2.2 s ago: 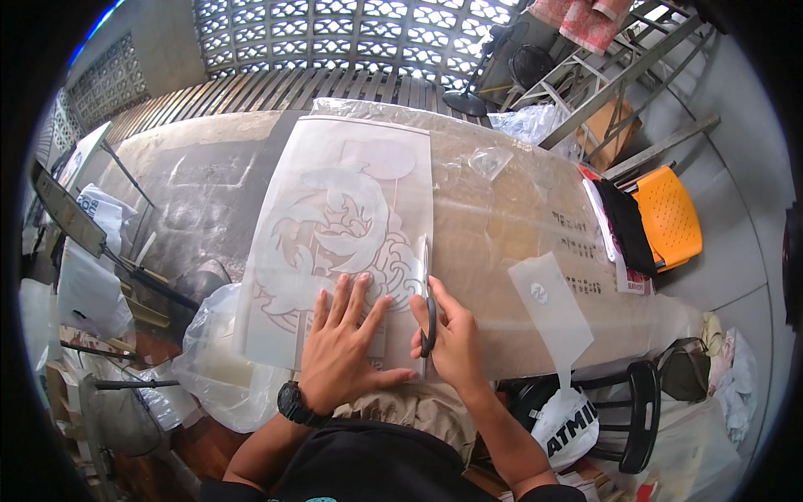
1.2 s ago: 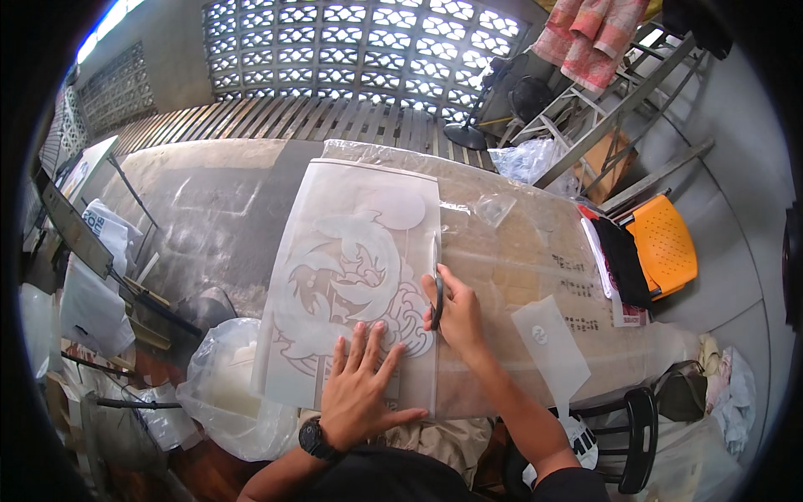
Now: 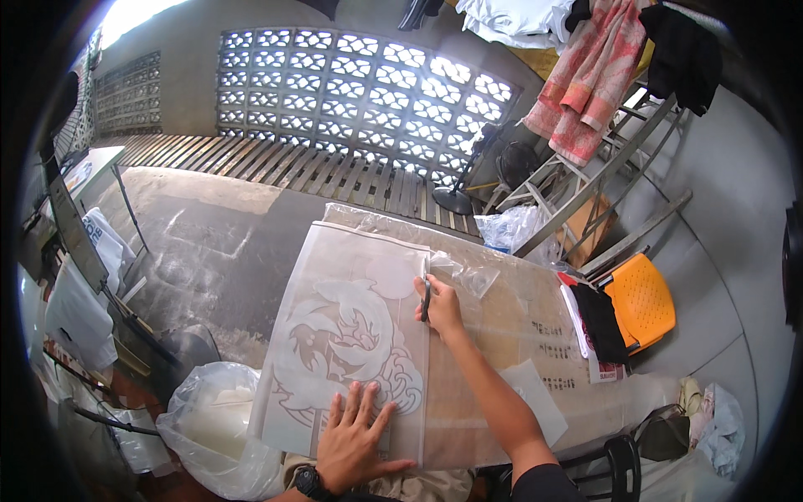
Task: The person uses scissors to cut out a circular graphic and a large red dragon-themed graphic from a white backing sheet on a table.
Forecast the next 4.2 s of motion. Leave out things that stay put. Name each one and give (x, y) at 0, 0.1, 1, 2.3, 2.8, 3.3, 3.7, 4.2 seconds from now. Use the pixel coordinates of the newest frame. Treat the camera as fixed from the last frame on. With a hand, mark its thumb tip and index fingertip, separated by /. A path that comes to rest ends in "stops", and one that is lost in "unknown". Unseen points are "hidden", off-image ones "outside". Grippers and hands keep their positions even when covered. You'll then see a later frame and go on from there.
black-handled scissors: (425, 291) (424, 285) (503, 360) (428, 499) (410, 498) stops
large sheet with red fish graphic: hidden hidden (337, 346) (341, 380) stops
thin curled white strip: hidden hidden (512, 326) (550, 334) stops
right hand: (414, 278)/(425, 275) (413, 269)/(425, 267) (511, 375)/(506, 354) outside outside outside outside outside/(410, 481)

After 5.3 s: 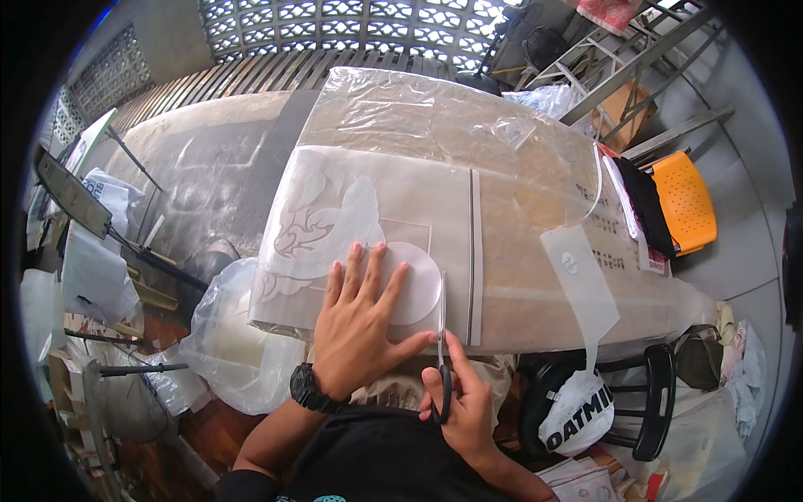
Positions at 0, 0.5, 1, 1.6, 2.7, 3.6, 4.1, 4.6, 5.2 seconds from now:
black-handled scissors: (443, 351) (446, 324) (447, 281) (460, 211) (619, 175) (530, 275) (469, 390) (435, 398) (433, 398)
large sheet with red fish graphic: (354, 241) (357, 239) (355, 236) hidden (401, 250) (354, 182) (354, 190) (353, 220) (350, 221)
wide white strip with dark line: hidden hidden hidden (466, 287) (598, 161) (585, 156) stops
right hand: (424, 373)/(444, 334) (429, 337)/(443, 308) (429, 285)/(445, 266) (442, 217)/(460, 194) (609, 186)/(622, 170) (518, 293)/(530, 264) (469, 422)/(455, 391) (425, 419)/(415, 402) (416, 416)/(413, 403)

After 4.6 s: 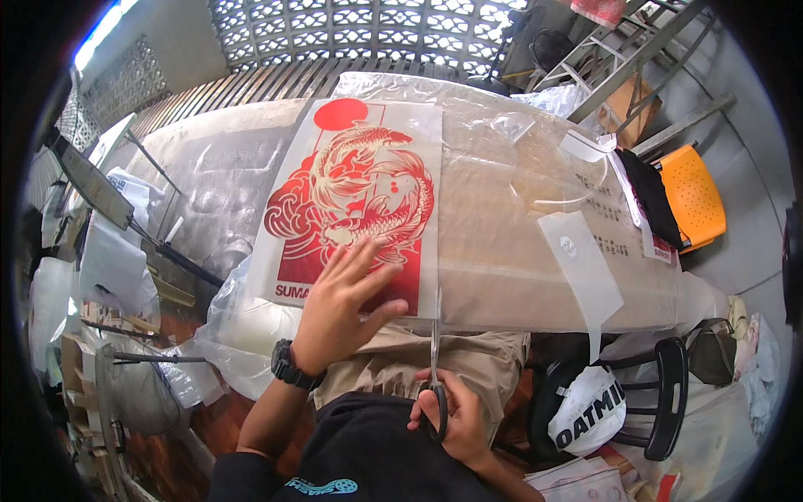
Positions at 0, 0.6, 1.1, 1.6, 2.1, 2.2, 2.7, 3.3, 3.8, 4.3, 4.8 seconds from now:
black-handled scissors: (434, 374) (433, 374) (433, 375) (436, 371) (440, 342) (439, 335) (441, 300) (438, 275) (437, 245) (442, 205) (443, 177)
left hand: (400, 311)/(397, 270) (416, 306)/(390, 249) (416, 310)/(390, 249) (421, 314)/(389, 244) (423, 315)/(391, 246) (423, 315)/(391, 247) (418, 313)/(391, 247) (419, 318)/(391, 249) stops
right hand: (422, 392)/(415, 379) (414, 389)/(413, 380) (411, 392)/(414, 381) (413, 390)/(437, 350) (415, 354)/(439, 319) (416, 346)/(439, 313) (421, 300)/(439, 278) (419, 270)/(438, 255) (419, 238)/(435, 227) (424, 193)/(437, 188) (423, 160)/(445, 159)

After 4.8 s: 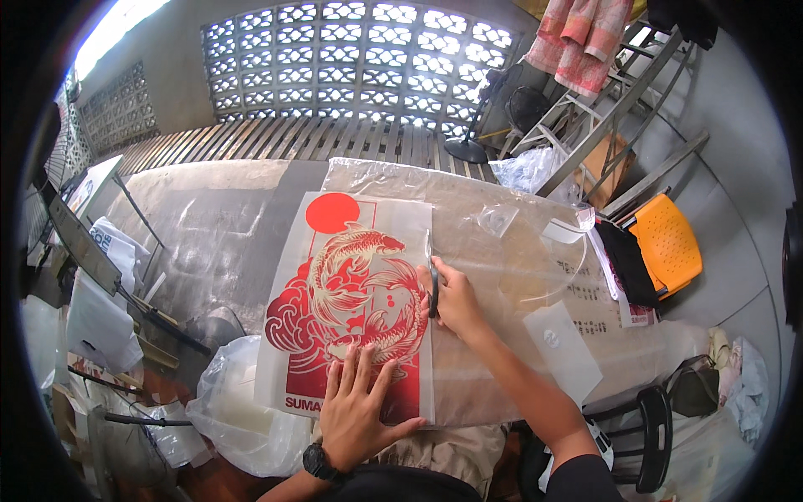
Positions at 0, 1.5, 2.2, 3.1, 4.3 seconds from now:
black-handled scissors: (433, 279) (492, 338) (483, 351) (483, 351) (483, 332)
large sheet with red fish graphic: (353, 301) (373, 257) (632, 219) (630, 276) (630, 276)
thin curled white strip: (572, 279) (572, 279) (572, 279) (526, 265) hidden
left hand: (422, 421)/(390, 364) (355, 331)/(366, 303) (462, 348)/(469, 332) (536, 230)/(543, 223) (218, 321)/(221, 307)
right hand: (417, 269)/(434, 258) (455, 368)/(468, 329) (651, 247)/(651, 242) (673, 323)/(683, 327) (481, 362)/(494, 337)

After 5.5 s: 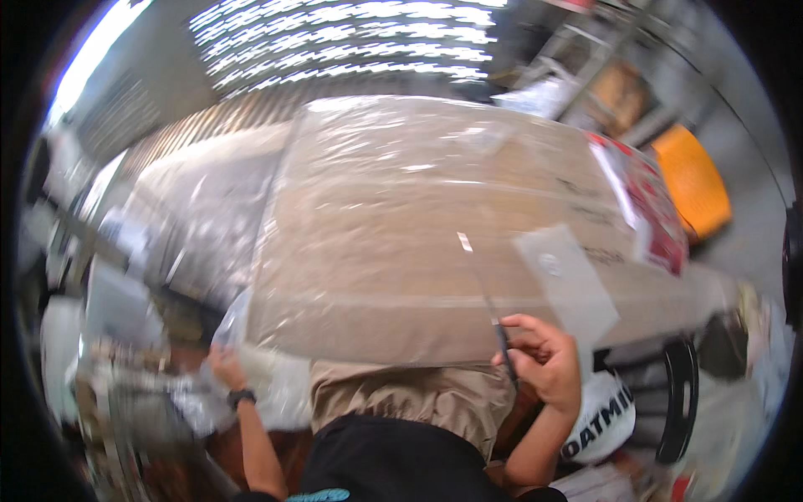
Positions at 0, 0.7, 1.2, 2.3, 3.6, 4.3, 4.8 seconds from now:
black-handled scissors: (499, 333) (561, 389) (441, 361) (379, 363) (385, 355) (394, 349) (392, 340)
small sheet with circular graphic: (562, 279) (570, 282) (508, 178) (343, 271) (350, 277) (364, 288) (370, 289)
left hand: (229, 346)/(219, 341) (537, 245)/(526, 218) (426, 173)/(413, 118) (350, 311)/(321, 265) (360, 322)/(327, 269) (370, 336)/(340, 281) (371, 341)/(343, 288)
right hand: (508, 359)/(510, 322) (514, 412)/(541, 380) (415, 405)/(421, 367) (356, 392)/(363, 374) (363, 385)/(368, 371) (372, 375)/(374, 363) (373, 359)/(375, 353)

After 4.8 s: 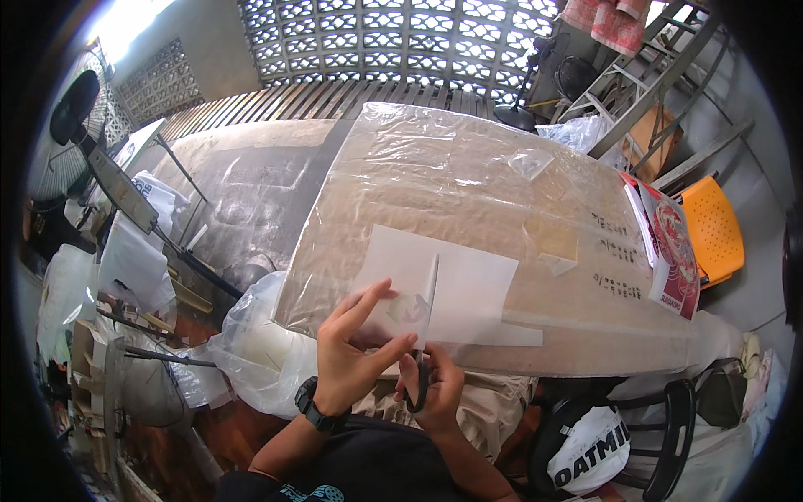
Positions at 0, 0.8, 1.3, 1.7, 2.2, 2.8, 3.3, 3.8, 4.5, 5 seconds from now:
black-handled scissors: (423, 341) (431, 333) (579, 267) (541, 326) (488, 303) (496, 293) (492, 291) (493, 291) (491, 291) (497, 285)
small sheet with circular graphic: (420, 286) (389, 279) (466, 235) (462, 191) (510, 166) (512, 156) (509, 158) (515, 165) (511, 179) (517, 198)
left hand: (409, 337)/(390, 282) (395, 339)/(379, 276) (400, 279)/(392, 178) (427, 228)/(428, 183) (480, 238)/(469, 160) (493, 239)/(481, 149) (494, 240)/(473, 141) (497, 244)/(471, 142) (492, 246)/(473, 155) (495, 257)/(483, 177)
right hand: (404, 356)/(404, 351) (410, 353)/(412, 340) (521, 255)/(552, 236) (498, 397)/(494, 295) (423, 353)/(448, 300) (435, 336)/(462, 304) (434, 332)/(462, 303) (436, 329)/(462, 306) (443, 322)/(466, 307) (452, 312)/(473, 300)

